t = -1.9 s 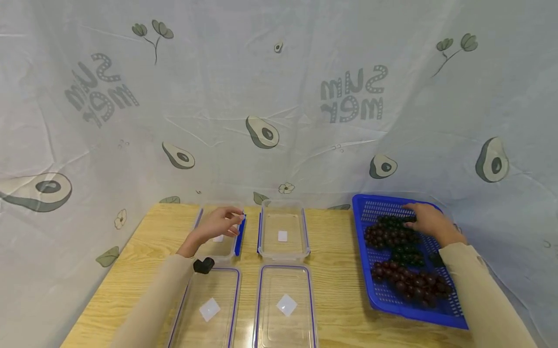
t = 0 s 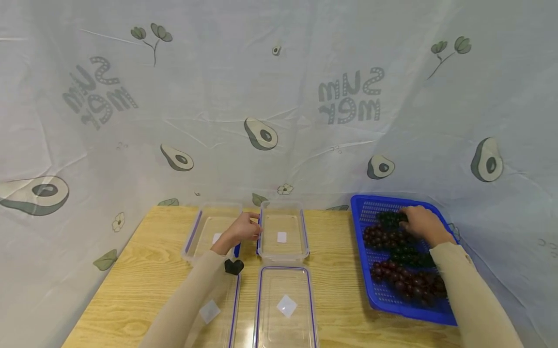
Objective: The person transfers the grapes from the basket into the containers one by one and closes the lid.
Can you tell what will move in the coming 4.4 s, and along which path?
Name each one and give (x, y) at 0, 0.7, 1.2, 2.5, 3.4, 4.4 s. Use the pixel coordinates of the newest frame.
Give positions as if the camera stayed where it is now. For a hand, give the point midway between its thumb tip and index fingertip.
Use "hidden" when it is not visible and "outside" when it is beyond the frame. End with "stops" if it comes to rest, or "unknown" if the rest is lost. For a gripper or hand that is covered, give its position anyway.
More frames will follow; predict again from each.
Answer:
dark green grape bunch: (393, 218) (375, 191) (314, 195) (272, 236) stops
right hand: (405, 220) (386, 190) (330, 191) (279, 237) (311, 196) (386, 233)

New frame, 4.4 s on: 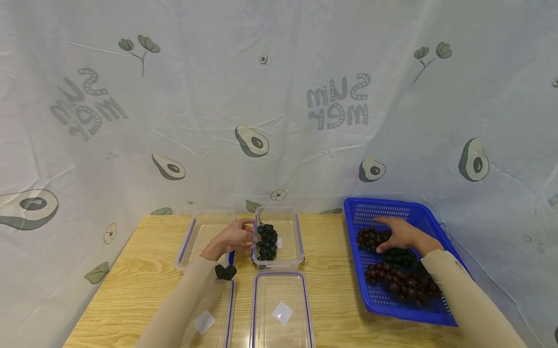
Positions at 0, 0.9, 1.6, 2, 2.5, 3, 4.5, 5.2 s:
small red grape bunch: (377, 240) (376, 240) (380, 226) (380, 214) (368, 199) (340, 199) (282, 236) (285, 238)
right hand: (380, 235) (382, 240) (389, 227) (387, 215) (374, 195) (344, 191) (285, 226) (291, 223)

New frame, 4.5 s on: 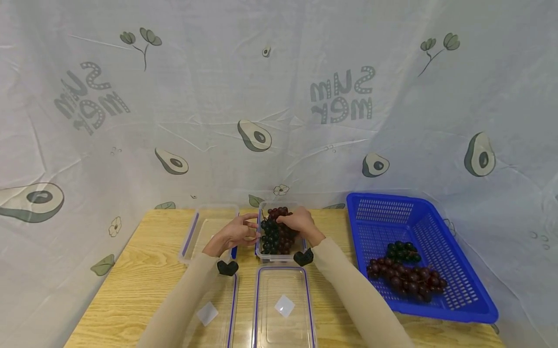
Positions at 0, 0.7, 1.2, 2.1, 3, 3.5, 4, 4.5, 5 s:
dark green grape bunch: (404, 252) (404, 252) (404, 252) (404, 252) (401, 251) (397, 250) (397, 249) (395, 236) (388, 215)
left hand: (264, 224) (264, 224) (260, 221) (197, 214) (197, 223) stops
right hand: (288, 221) (293, 218) (309, 199) (390, 227) (403, 252) (402, 251) (403, 249) (399, 232) (393, 211)

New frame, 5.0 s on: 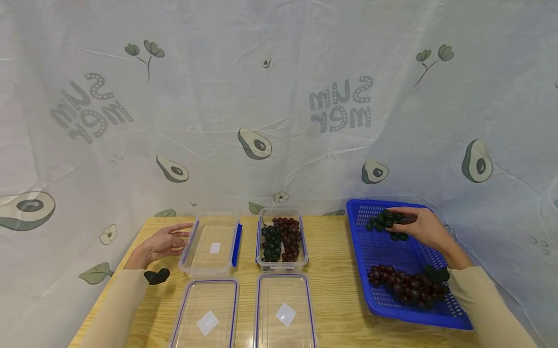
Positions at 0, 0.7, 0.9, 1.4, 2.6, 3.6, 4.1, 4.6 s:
dark green grape bunch: (388, 223) (355, 204) (333, 198) (279, 201) (211, 227) (202, 239) (201, 243) (202, 246)
right hand: (393, 218) (358, 199) (338, 194) (285, 197) (216, 223) (205, 236) (207, 240) (204, 246)

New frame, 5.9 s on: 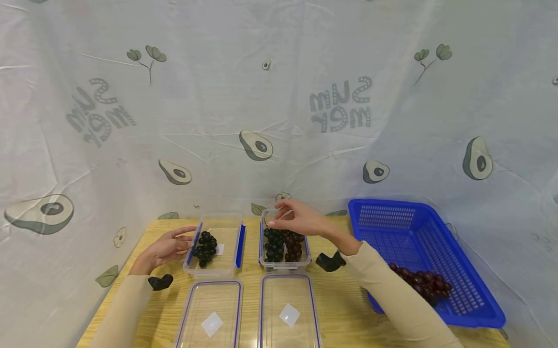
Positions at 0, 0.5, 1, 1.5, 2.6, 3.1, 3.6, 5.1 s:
large red grape bunch: (420, 284) (420, 284) (405, 279) (403, 278) (407, 279) (405, 281) (405, 281) (377, 224)
right hand: (277, 215) (355, 239) (402, 274) (404, 278) (404, 274) (404, 282) (407, 284) (377, 228)

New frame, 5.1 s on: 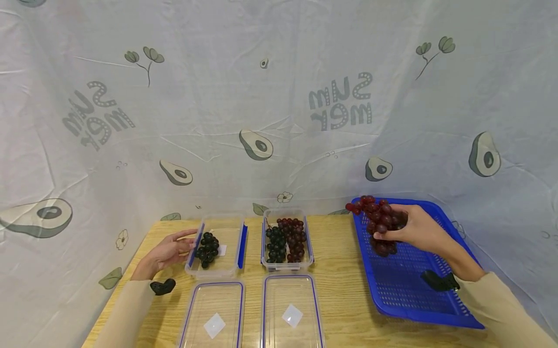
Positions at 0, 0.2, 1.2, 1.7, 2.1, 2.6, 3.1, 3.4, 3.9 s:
large red grape bunch: (380, 222) (370, 220) (322, 203) (283, 209) (256, 219) (232, 228) (222, 234) (218, 235) (216, 241)
right hand: (380, 227) (371, 223) (322, 206) (281, 212) (254, 218) (231, 221) (221, 225) (219, 224) (217, 230)

